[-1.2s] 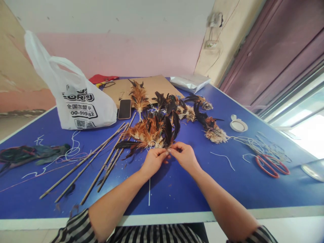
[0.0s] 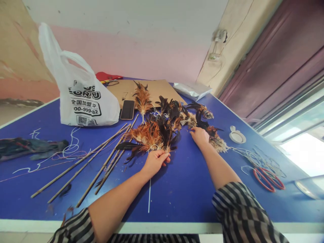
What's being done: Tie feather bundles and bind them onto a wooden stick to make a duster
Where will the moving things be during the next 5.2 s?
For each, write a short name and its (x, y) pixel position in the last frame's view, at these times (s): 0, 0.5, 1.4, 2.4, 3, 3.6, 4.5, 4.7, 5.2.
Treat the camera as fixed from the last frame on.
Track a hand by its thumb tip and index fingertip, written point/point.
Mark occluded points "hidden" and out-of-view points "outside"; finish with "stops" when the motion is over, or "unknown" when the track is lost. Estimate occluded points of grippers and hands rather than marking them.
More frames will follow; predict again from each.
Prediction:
short white string: (225, 167) (225, 167) (225, 167) (225, 167) (225, 167) (225, 171) (170, 157) (170, 158) (170, 155)
right hand: (191, 132)/(191, 131) (194, 132)/(195, 134) (177, 151)/(174, 149) (173, 150)/(174, 152) (173, 152)/(174, 152) (223, 166)/(223, 169) (172, 156)/(172, 157) (174, 159)/(171, 157) (174, 154)/(173, 156)

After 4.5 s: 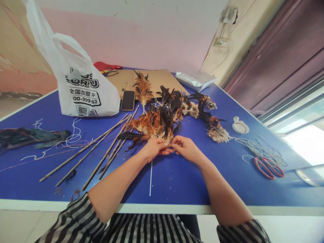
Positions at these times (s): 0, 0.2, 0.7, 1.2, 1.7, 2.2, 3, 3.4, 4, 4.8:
small dark feather bundle: (169, 129) (169, 129) (172, 128) (180, 133) (185, 154) (186, 150) (174, 126) (194, 138) (197, 137) (174, 123)
left hand: (172, 144)/(173, 146) (171, 144)/(171, 147) (173, 146)/(171, 149) (169, 150)/(169, 154) (175, 154)/(172, 159) (173, 152)/(175, 152) (168, 139)/(168, 139) (170, 147)/(174, 147) (171, 149)/(173, 151) (169, 141)/(168, 140)
right hand: (173, 145)/(173, 146) (175, 148)/(172, 146) (175, 143)/(173, 145) (170, 148)/(171, 150) (175, 144)/(175, 147) (172, 143)/(172, 146) (170, 146)/(167, 147) (175, 147)/(174, 150) (175, 142)/(175, 146) (182, 137)/(180, 139)

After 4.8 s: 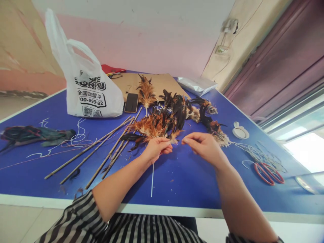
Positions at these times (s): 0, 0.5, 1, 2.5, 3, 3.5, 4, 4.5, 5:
small dark feather bundle: (177, 126) (177, 125) (180, 129) (180, 143) (180, 142) (180, 142) (175, 137) stops
short white string: (175, 142) (173, 143) (173, 146) (172, 155) stops
left hand: (172, 143)/(171, 142) (170, 143)/(170, 141) (176, 148)/(171, 145) (169, 157)/(171, 155) (172, 155)/(172, 156) (176, 155)/(174, 157) (175, 157)/(173, 158) (175, 156)/(171, 157) (174, 157)/(170, 157)
right hand: (184, 139)/(182, 142) (175, 146)/(173, 148) (177, 151)/(174, 153) (175, 153)/(174, 155) (175, 154)/(174, 157) (175, 155)/(174, 157) (175, 155)/(174, 157) (175, 152)/(171, 151) (173, 158)/(173, 160)

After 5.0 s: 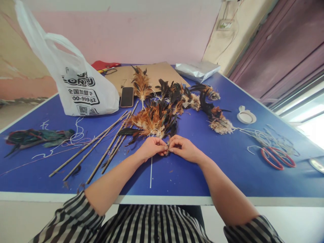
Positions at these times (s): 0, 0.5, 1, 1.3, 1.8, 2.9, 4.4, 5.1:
small dark feather bundle: (172, 130) (175, 135) (179, 135) (179, 135) (178, 134) (173, 133) (172, 128) (170, 129)
left hand: (170, 148)/(167, 148) (164, 149)/(168, 149) (166, 148)/(170, 148) (164, 146)/(167, 147) (165, 146)/(168, 148) (166, 145)/(163, 147) (166, 141)/(167, 145) (163, 137)/(162, 146)
right hand: (170, 150)/(170, 152) (172, 149)/(167, 146) (172, 148)/(166, 147) (171, 147)/(169, 145) (169, 147)/(168, 147) (170, 144)/(171, 145) (172, 141)/(172, 143) (170, 141)/(171, 144)

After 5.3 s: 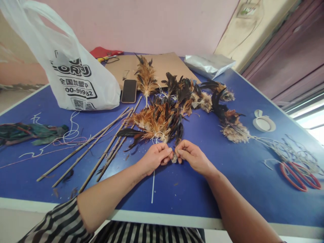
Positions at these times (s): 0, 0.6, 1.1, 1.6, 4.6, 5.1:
small dark feather bundle: (179, 136) (180, 142) (183, 128) (178, 131) stops
short white string: (174, 155) (179, 147) (182, 143) (177, 146) stops
long pink string: (39, 155) (39, 155) (39, 155) (56, 148) (189, 132) (198, 156)
left hand: (174, 149)/(171, 157) (183, 180)/(180, 179) (165, 166)/(168, 167) (44, 159)/(48, 155) (72, 126)/(80, 125) (37, 134)/(41, 129)
right hand: (178, 151)/(180, 154) (178, 154)/(183, 160) (185, 138)/(186, 141) (186, 135)/(188, 129) unknown

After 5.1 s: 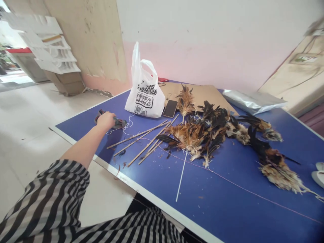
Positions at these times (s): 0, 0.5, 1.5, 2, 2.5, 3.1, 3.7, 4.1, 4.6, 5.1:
small dark feather bundle: (211, 150) (211, 150) (211, 150) (211, 150) (211, 150) (211, 150) (213, 148) (216, 148) (221, 147) (223, 143)
short white string: (207, 163) (207, 163) (207, 163) (207, 163) (207, 163) (207, 163) (212, 164) (214, 166) (217, 165) (218, 162)
long pink string: (228, 180) (228, 180) (242, 191) (266, 203) (285, 212) stops
thin wooden stick: (159, 140) (159, 140) (159, 140) (159, 140) (159, 140) (159, 140) (159, 140) (162, 136) (149, 131) (191, 123)
left hand: (115, 120)/(116, 118) (145, 140)/(147, 141) (182, 149)/(181, 150) (141, 144)/(145, 141) (122, 116)/(124, 113) (153, 138)/(151, 139) (158, 132)/(158, 131) (158, 138)/(157, 139) (147, 136)/(148, 137) (174, 142)/(176, 138)

